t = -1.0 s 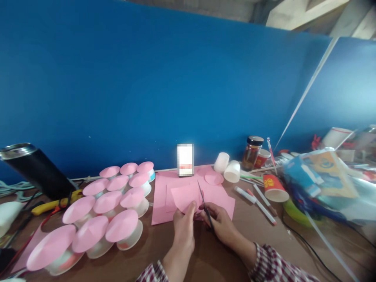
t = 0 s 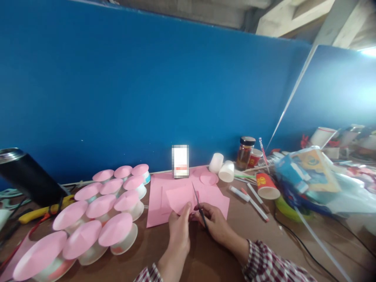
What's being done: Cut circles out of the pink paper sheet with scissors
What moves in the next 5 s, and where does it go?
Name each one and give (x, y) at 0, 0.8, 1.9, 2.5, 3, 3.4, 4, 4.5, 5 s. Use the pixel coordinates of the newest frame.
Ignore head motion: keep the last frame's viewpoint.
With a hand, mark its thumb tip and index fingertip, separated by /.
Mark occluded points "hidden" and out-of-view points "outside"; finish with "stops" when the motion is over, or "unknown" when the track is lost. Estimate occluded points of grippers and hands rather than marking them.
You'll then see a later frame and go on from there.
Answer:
left hand: (192, 202)/(192, 206) (189, 199)/(187, 203) (189, 199)/(187, 202) (191, 199)/(188, 203) (190, 200)/(187, 203) (190, 199)/(186, 203) stops

